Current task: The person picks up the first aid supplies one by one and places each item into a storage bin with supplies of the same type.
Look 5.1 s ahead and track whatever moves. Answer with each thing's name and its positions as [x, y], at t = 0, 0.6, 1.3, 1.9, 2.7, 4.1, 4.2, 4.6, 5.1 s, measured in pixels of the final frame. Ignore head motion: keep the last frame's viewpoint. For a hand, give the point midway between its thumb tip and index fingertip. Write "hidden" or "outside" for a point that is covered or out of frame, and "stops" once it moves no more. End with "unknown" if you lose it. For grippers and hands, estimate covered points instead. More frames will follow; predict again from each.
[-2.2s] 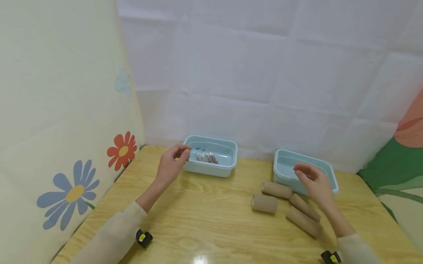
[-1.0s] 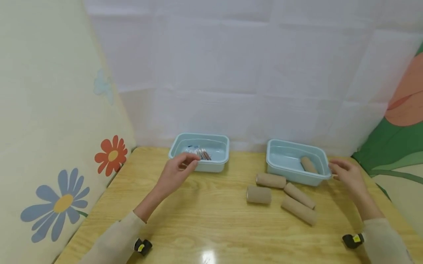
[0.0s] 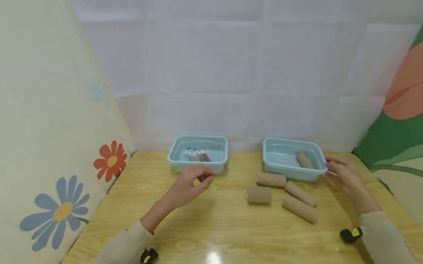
short wide brown bandage roll: [259, 195] [259, 195] [259, 195] [259, 195] [261, 196] [261, 194] [262, 195] [264, 194] [267, 191]
left hand: [201, 177] [214, 187] [231, 192] [239, 191] [246, 193] [246, 192] [247, 193] [249, 191] [251, 187]

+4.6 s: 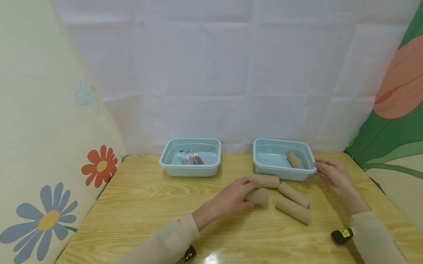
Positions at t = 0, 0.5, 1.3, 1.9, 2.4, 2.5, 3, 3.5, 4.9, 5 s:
short wide brown bandage roll: [258, 197] [260, 193] [267, 186] [274, 176] [275, 168] [274, 163] [273, 159] [273, 159] [267, 156] [268, 158]
left hand: [243, 194] [245, 190] [251, 184] [258, 173] [260, 164] [259, 161] [258, 156] [259, 157] [249, 157] [245, 158]

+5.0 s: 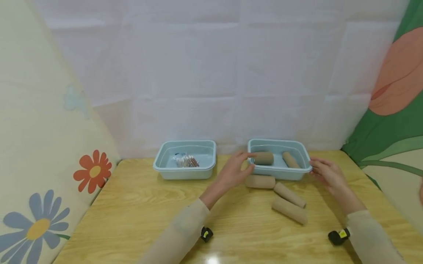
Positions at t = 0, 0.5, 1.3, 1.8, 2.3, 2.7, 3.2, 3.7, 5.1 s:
medium brown bandage roll: [260, 181] [260, 181] [260, 181] [260, 181] [261, 183] [261, 182] [261, 180] [261, 180] [262, 171]
left hand: [240, 159] [232, 165] [236, 177] [237, 181] [238, 182] [239, 180] [241, 178] [242, 176] [241, 164]

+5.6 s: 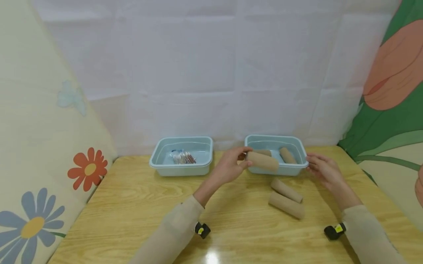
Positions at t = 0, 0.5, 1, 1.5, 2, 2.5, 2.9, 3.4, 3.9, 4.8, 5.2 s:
medium brown bandage roll: [262, 161] [265, 153] [267, 154] [269, 154] [265, 159] hidden hidden hidden hidden hidden hidden
left hand: [239, 155] [243, 148] [245, 150] [246, 151] [245, 149] [247, 151] [255, 158] [264, 169] [267, 180] [264, 195] [263, 196]

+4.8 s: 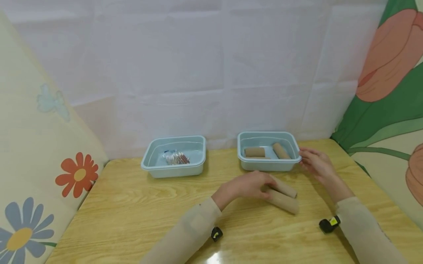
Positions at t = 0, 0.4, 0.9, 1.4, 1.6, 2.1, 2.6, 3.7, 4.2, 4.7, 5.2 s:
long brown bandage roll: [282, 201] [282, 201] [281, 202] [281, 202] [282, 202] [284, 202] [284, 202] [283, 186] [279, 172] [272, 161] [266, 153]
left hand: [259, 191] [258, 193] [257, 195] [257, 195] [258, 194] [259, 194] [261, 193] [261, 179] [256, 169] [250, 158] [243, 152]

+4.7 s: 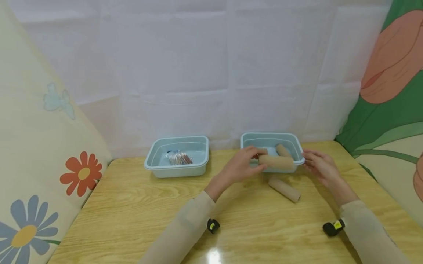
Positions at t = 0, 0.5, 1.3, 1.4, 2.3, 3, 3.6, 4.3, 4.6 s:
long brown bandage roll: [276, 163] [269, 154] [260, 154] stops
left hand: [253, 159] [246, 153] [239, 152] [239, 151] [237, 150] [241, 151] [253, 159] [263, 175] [264, 177]

